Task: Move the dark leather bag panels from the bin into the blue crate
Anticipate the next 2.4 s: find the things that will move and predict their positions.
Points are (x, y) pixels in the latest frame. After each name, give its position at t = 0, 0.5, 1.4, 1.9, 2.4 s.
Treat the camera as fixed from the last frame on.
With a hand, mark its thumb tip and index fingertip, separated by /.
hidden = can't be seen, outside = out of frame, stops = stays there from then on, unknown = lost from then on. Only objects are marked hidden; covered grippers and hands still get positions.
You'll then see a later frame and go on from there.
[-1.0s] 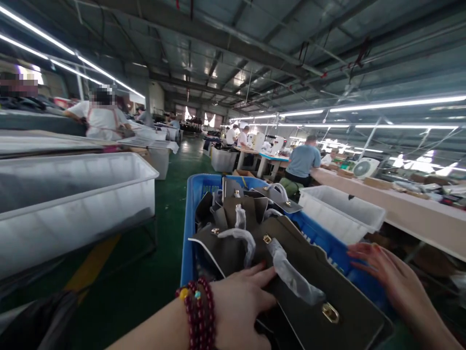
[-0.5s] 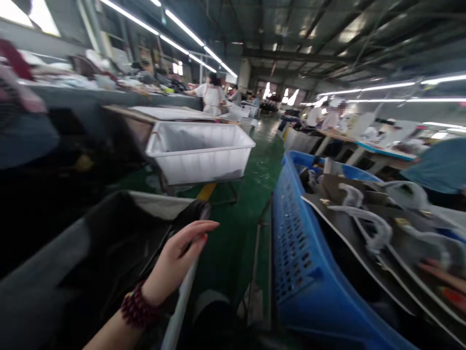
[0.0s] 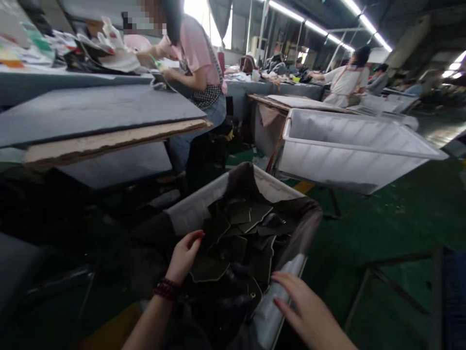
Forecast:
stack of dark leather bag panels with wrapped handles: hidden (201, 265) (201, 267) (163, 250) (200, 278)
left hand: (201, 237)/(202, 232) (181, 240)/(185, 235) (205, 253)/(210, 248) (156, 244)/(156, 241) (192, 263)/(199, 253)
right hand: (261, 296)/(254, 274) (214, 256)/(212, 259) (203, 240)/(200, 240) unknown

